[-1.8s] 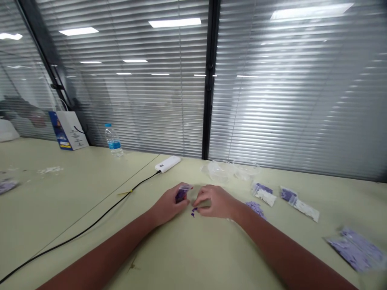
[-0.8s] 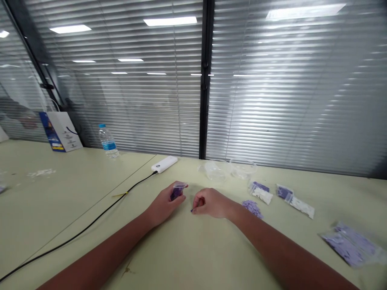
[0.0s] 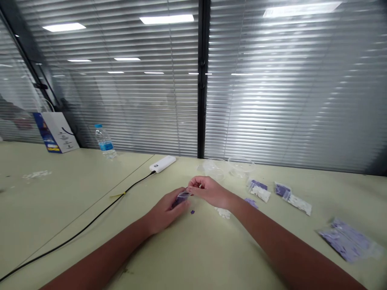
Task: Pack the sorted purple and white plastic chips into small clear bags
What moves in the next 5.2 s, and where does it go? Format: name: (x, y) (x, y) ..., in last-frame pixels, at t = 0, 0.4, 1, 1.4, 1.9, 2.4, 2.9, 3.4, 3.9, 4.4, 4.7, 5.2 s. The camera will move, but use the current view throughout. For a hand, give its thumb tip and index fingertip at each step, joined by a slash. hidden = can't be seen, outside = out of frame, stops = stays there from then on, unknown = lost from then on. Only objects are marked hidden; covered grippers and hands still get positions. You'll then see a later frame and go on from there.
small clear bag of dark purple chips: (180, 198) (184, 199) (180, 193) (180, 194) (186, 193) (185, 196) (183, 196) (179, 195) (182, 194) (182, 196) (186, 207) (261, 245)
dark purple plastic chip: (192, 212) (192, 212) (192, 212) (191, 213) (191, 188) hidden hidden hidden hidden hidden hidden hidden
left hand: (188, 197)/(191, 200) (184, 191)/(190, 204) (179, 184)/(190, 192) (179, 184)/(189, 192) (184, 188)/(185, 203) (184, 190)/(185, 206) (182, 189)/(186, 205) (178, 185)/(190, 191) (180, 186)/(190, 193) (179, 186)/(191, 193) (186, 188)/(200, 198) (259, 211)/(285, 248)
right hand: (187, 189)/(189, 192) (187, 196)/(190, 195) (193, 193)/(195, 196) (193, 218)/(193, 214) (190, 188)/(191, 192) (188, 195)/(191, 196) (192, 191)/(192, 196) (196, 204)/(195, 206) (194, 213)/(193, 211) (190, 179)/(186, 188) (192, 183)/(191, 194) (274, 230)/(270, 237)

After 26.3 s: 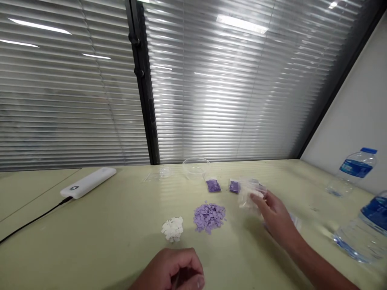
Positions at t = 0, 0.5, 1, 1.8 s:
small clear bag of white chips: (250, 197) (259, 205) stops
small empty clear bag: (159, 173) (159, 173) (156, 177) (176, 276)
left hand: (210, 277)/(200, 287) (194, 258)/(186, 273) (153, 180)/(146, 180) (176, 261)/(164, 276)
right hand: (251, 196)/(250, 197) (246, 215)/(245, 205) (199, 246)/(191, 241) (188, 276)/(194, 288)

